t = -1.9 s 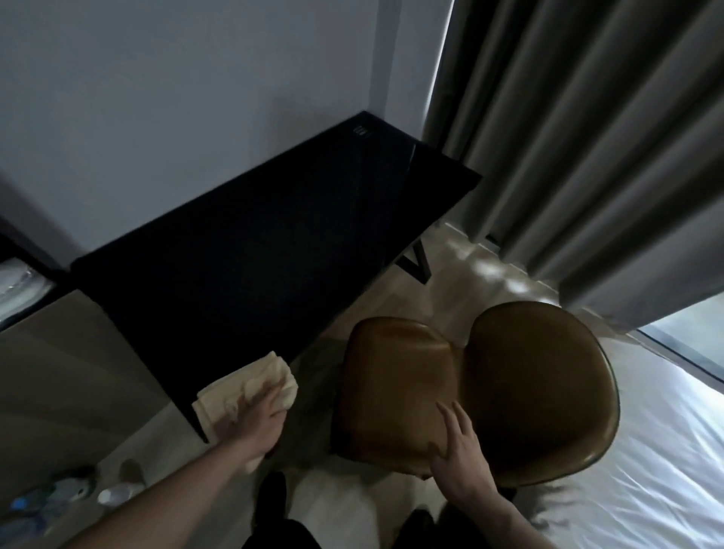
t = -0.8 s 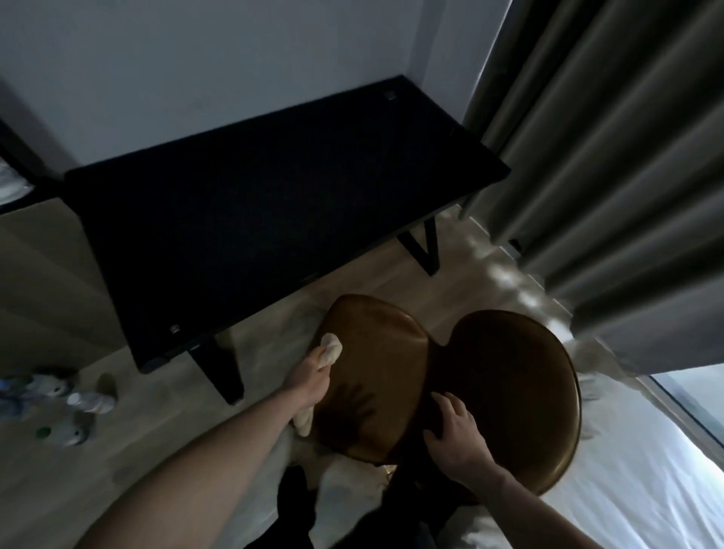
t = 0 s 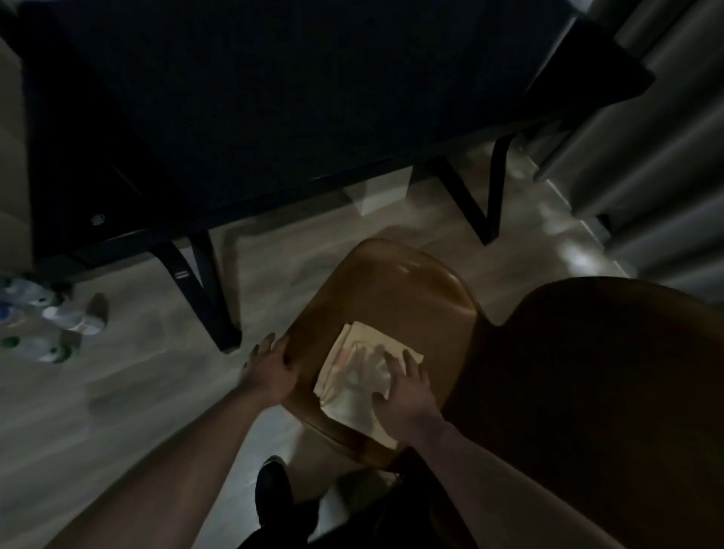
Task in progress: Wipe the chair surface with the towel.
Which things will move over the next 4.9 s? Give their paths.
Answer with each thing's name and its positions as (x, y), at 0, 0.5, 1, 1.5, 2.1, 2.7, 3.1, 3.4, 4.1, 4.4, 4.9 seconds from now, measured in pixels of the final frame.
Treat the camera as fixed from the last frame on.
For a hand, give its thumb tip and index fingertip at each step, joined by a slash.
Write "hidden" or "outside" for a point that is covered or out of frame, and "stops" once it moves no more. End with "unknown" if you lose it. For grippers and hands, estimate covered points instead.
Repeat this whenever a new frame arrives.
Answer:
folded pale yellow towel: (368, 380) (369, 382) (378, 384) (394, 335) (409, 377) (411, 297) (372, 307) (442, 331) (347, 290) (372, 298) (440, 320)
left hand: (299, 360)/(285, 332) (299, 354)/(288, 332) (307, 374)/(289, 346) (307, 363)/(290, 340) (309, 371)/(290, 346) (310, 358)/(290, 335) stops
right hand: (371, 391)/(389, 348) (333, 385)/(358, 351) (351, 392)/(381, 358) (356, 330)/(393, 304) (378, 366)/(409, 345) (385, 289)/(402, 268) (350, 310)/(362, 285) (423, 325)/(444, 308) (321, 299)/(327, 275) (355, 307)/(361, 281) (410, 319)/(430, 297)

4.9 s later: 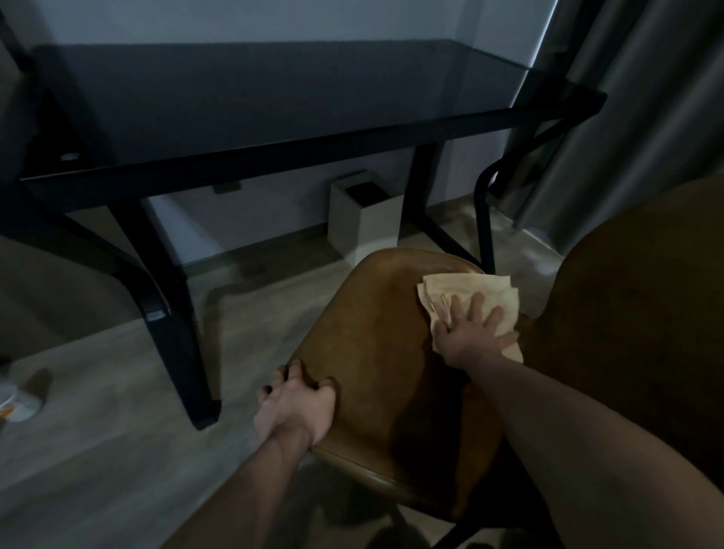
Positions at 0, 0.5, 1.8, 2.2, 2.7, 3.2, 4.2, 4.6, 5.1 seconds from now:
folded pale yellow towel: (472, 317) (351, 307) (361, 321) (376, 360) (449, 385) (475, 314) (455, 327) (427, 283) (418, 280)
left hand: (327, 371)/(295, 354) (323, 373)/(296, 353) (285, 379)/(282, 367) (290, 379)/(286, 368) (296, 378)/(288, 368) (299, 369)/(288, 360) (309, 363)/(291, 357) stops
right hand: (436, 320)/(454, 296) (321, 323)/(319, 300) (323, 341)/(331, 308) (348, 379)/(352, 341) (415, 386)/(444, 354) (439, 310)/(469, 297) (422, 325)/(451, 307) (389, 283)/(419, 260) (397, 294)/(411, 266)

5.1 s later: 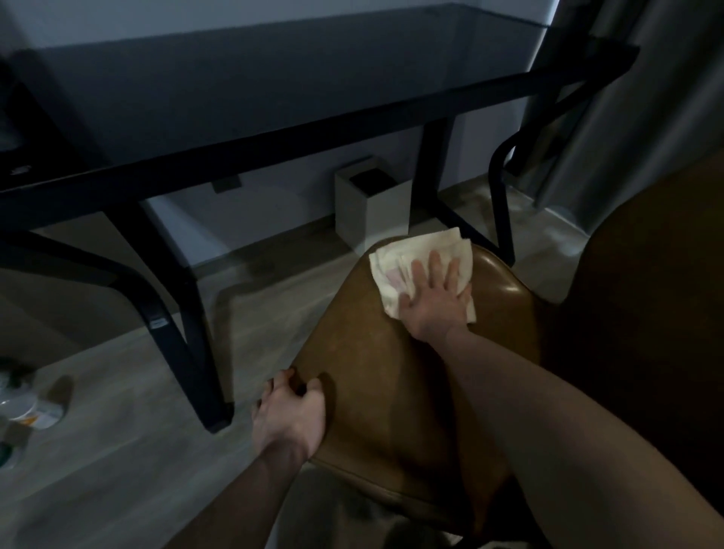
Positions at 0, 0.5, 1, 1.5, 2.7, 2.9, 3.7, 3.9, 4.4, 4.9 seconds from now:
folded pale yellow towel: (424, 276) (468, 281) (354, 302) (472, 308) (439, 325) (468, 330) (354, 329) (368, 367) (376, 361) (354, 315)
left hand: (311, 374)/(290, 366) (312, 372)/(289, 363) (309, 377)/(289, 367) (310, 376)/(292, 367) (308, 374)/(291, 366) (308, 374)/(291, 367) (303, 379)/(291, 365) (299, 372)/(293, 367) stops
right hand: (401, 293)/(417, 260) (423, 294)/(456, 260) (330, 321)/(334, 292) (443, 333)/(465, 297) (427, 340)/(437, 307) (444, 340)/(464, 308) (338, 352)/(331, 317) (353, 395)/(349, 353) (352, 386)/(354, 340) (330, 340)/(327, 307)

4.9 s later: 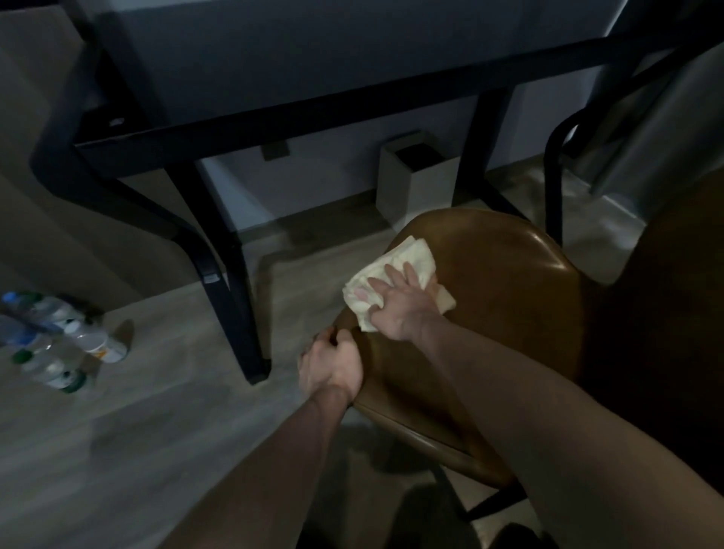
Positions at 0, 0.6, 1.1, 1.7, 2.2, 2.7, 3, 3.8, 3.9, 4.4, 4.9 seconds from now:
folded pale yellow towel: (396, 284) (435, 361) (502, 325) (511, 307) (517, 345) (541, 274) (470, 250) (535, 282) (530, 278) (437, 257) (469, 350)
left hand: (337, 331)/(333, 327) (331, 326)/(308, 327) (339, 324)/(334, 328) (348, 319)/(337, 324) (348, 321)/(336, 322) (351, 321)/(335, 315) (352, 320)/(336, 314) (357, 321)/(340, 318) (357, 320)/(341, 317) (357, 320)/(338, 314) (358, 324)/(338, 322)
right hand: (371, 306)/(370, 275) (418, 390)/(418, 349) (467, 327)/(499, 297) (476, 310)/(507, 285) (474, 339)/(515, 318) (504, 273)/(537, 252) (425, 256)/(451, 226) (488, 297)/(532, 268) (471, 292)/(517, 261) (407, 277)/(419, 246) (437, 372)/(453, 331)

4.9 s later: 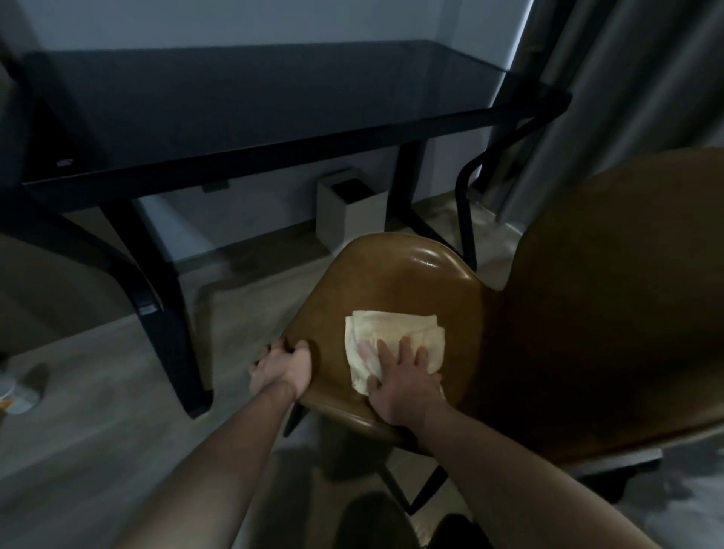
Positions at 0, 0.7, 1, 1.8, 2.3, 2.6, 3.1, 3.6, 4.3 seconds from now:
folded pale yellow towel: (394, 352) (439, 287) (441, 299) (441, 325) (445, 294) (433, 332) (395, 351) (338, 323) (394, 274)
left hand: (299, 338)/(281, 339) (300, 336)/(281, 331) (304, 335)/(282, 331) (303, 335)/(281, 332) (304, 336)/(283, 332) (302, 332)/(283, 333) (290, 329)/(289, 340) (297, 339)/(303, 351) (298, 339)/(281, 328)
right hand: (368, 373)/(381, 337) (404, 301)/(433, 277) (415, 319)/(435, 289) (389, 345)/(429, 311) (420, 316)/(436, 286) (402, 356)/(420, 322) (364, 387)/(364, 343) (305, 360)/(309, 314) (374, 291)/(387, 263)

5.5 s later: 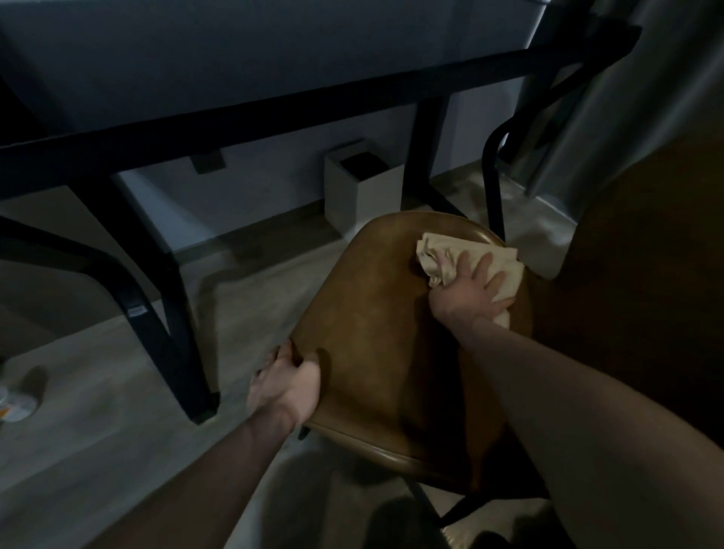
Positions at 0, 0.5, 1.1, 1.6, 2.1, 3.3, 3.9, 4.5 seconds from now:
folded pale yellow towel: (473, 274) (388, 267) (491, 254) (483, 273) (369, 310) (379, 289) (432, 271) (397, 346)
left hand: (309, 346)/(286, 333) (312, 347)/(286, 334) (312, 347)/(285, 335) (314, 345)/(287, 330) (313, 349)/(288, 336) (297, 318)/(288, 307) stops
right hand: (439, 287)/(467, 255) (366, 298)/(369, 256) (484, 273)/(505, 246) (448, 254)/(463, 240) (334, 331)/(335, 304) (351, 298)/(356, 267) (414, 293)/(415, 257) (376, 370)/(370, 334)

